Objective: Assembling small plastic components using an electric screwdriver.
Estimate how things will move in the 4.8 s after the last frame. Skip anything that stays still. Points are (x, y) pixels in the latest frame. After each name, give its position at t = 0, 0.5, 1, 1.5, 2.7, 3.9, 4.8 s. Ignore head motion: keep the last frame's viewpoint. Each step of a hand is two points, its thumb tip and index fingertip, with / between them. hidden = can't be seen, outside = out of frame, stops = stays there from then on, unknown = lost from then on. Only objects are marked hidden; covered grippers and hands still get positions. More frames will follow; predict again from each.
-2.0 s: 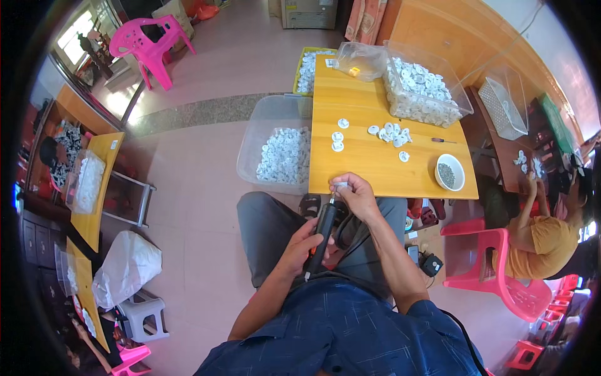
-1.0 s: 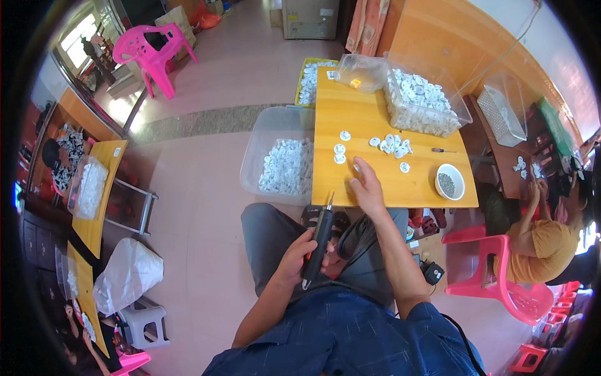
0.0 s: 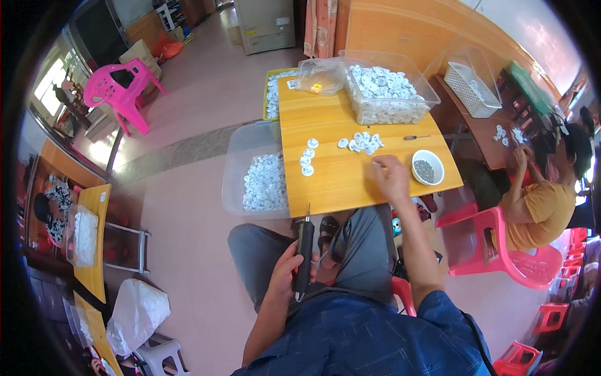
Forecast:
left hand: (301, 257)/(308, 240) (303, 257)/(308, 242) (304, 258)/(311, 242) (307, 259)/(314, 246) (310, 260)/(318, 248) (306, 260)/(312, 241) (307, 259)/(312, 241)
right hand: (376, 168)/(376, 160) (420, 164)/(421, 162) (426, 161)/(428, 159) (390, 168)/(389, 162) (326, 194)/(326, 191) (331, 178)/(328, 172) (342, 145)/(337, 140)

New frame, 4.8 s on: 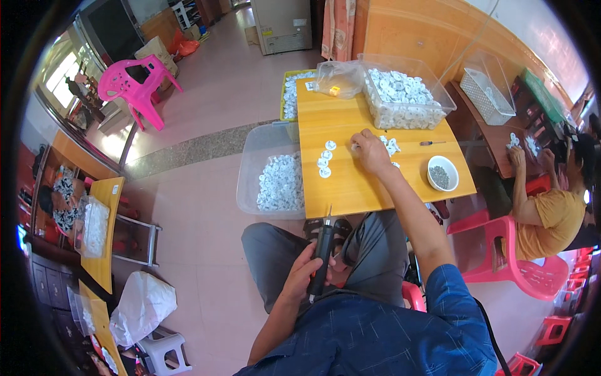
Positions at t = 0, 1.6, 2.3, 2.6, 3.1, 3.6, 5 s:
white round plastic component: (356, 146) (336, 197) stops
right hand: (358, 148)/(354, 143) (335, 196)/(331, 191) (329, 204)/(327, 198) (330, 204)/(328, 199) (329, 205)/(328, 200) (329, 204)/(327, 199) (332, 201)/(330, 195)

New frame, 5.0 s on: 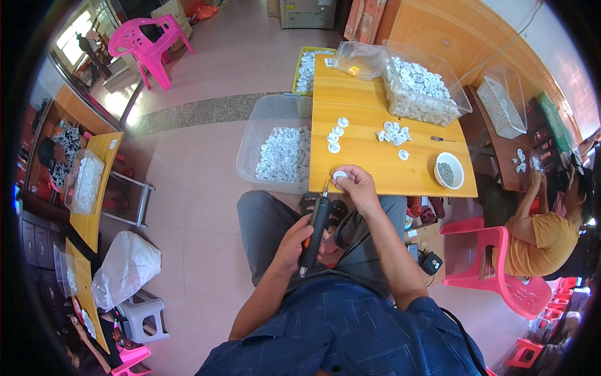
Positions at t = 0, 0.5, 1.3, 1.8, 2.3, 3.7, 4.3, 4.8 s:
white round plastic component: (339, 176) (357, 163) stops
left hand: (313, 227)/(323, 219) (311, 229)/(320, 215) (312, 231)/(320, 216) (315, 232)/(324, 217) (315, 232)/(324, 218) (319, 234)/(327, 218) (318, 233)/(327, 217) (322, 237)/(327, 219)
right hand: (338, 178)/(336, 172) (359, 168)/(357, 158) (440, 164)/(441, 164) (441, 166)/(443, 166) (441, 163)/(445, 164) (342, 175)/(341, 172) (339, 178)/(338, 176) (341, 181)/(341, 177)

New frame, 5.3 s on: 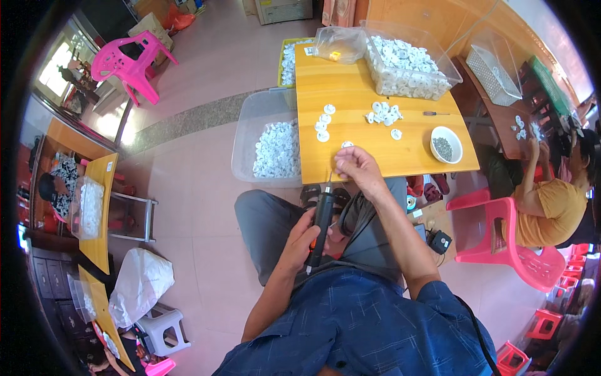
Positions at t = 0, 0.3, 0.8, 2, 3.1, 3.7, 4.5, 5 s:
white round plastic component: (347, 145) (346, 147) (342, 155) hidden (332, 170) (333, 170) (340, 158) (350, 141)
left hand: (319, 228)/(324, 209) (318, 227)/(323, 209) (318, 228)/(323, 209) (317, 226)/(321, 207) (317, 225)/(323, 210) (316, 224)/(324, 211) (312, 223)/(319, 210) (316, 232)/(309, 220)
right hand: (339, 162)/(338, 155) (347, 150)/(348, 138) (344, 156)/(339, 150) unknown

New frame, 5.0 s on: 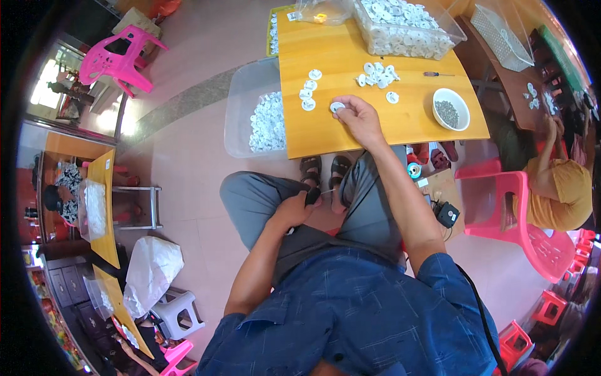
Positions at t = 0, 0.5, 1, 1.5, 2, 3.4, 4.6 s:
black electric screwdriver: (305, 203) (317, 187) (320, 190) (324, 192) (327, 194) (299, 227) (320, 225)
white round plastic component: (337, 107) (336, 111) (347, 115) stops
left hand: (311, 207)/(305, 193) (320, 196)/(312, 189) (329, 193)/(327, 189) (333, 184)/(332, 180) (325, 198)/(322, 195) (285, 238)/(299, 213) (316, 232)/(323, 208)
right hand: (336, 109)/(332, 102) (332, 113)/(328, 106) (344, 117)/(341, 108) (345, 115)/(341, 107) (343, 114)/(339, 106) (350, 160)/(342, 158) (350, 167)/(348, 166)

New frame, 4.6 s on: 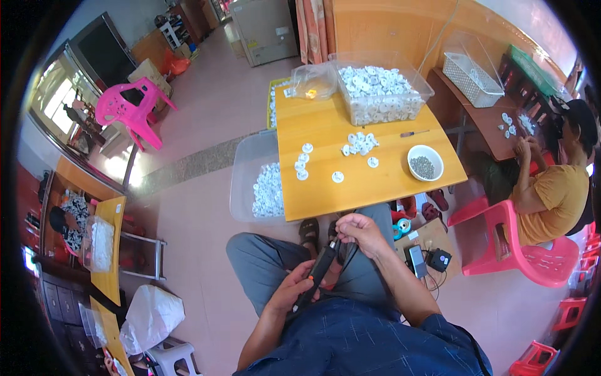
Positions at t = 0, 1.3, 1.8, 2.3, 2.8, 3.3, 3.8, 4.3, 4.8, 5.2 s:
black electric screwdriver: (316, 275) (316, 272) (307, 272) stops
white round plastic component: (337, 177) (337, 177) (336, 177) (331, 183) (325, 200) (314, 210) (313, 211) stops
left hand: (312, 280)/(319, 262) (312, 281)/(320, 263) (305, 274)/(311, 256) (304, 274)/(310, 255) (302, 271)/(307, 253) (302, 269)/(306, 253) (304, 266)/(307, 251) (305, 267)/(309, 253) stops
right hand: (341, 226)/(339, 225) (330, 227)/(328, 221) (339, 180)/(341, 165) (338, 179)/(334, 175) (320, 202)/(320, 192) (313, 215)/(310, 206) (313, 216)/(309, 207) (312, 216)/(309, 209) stops

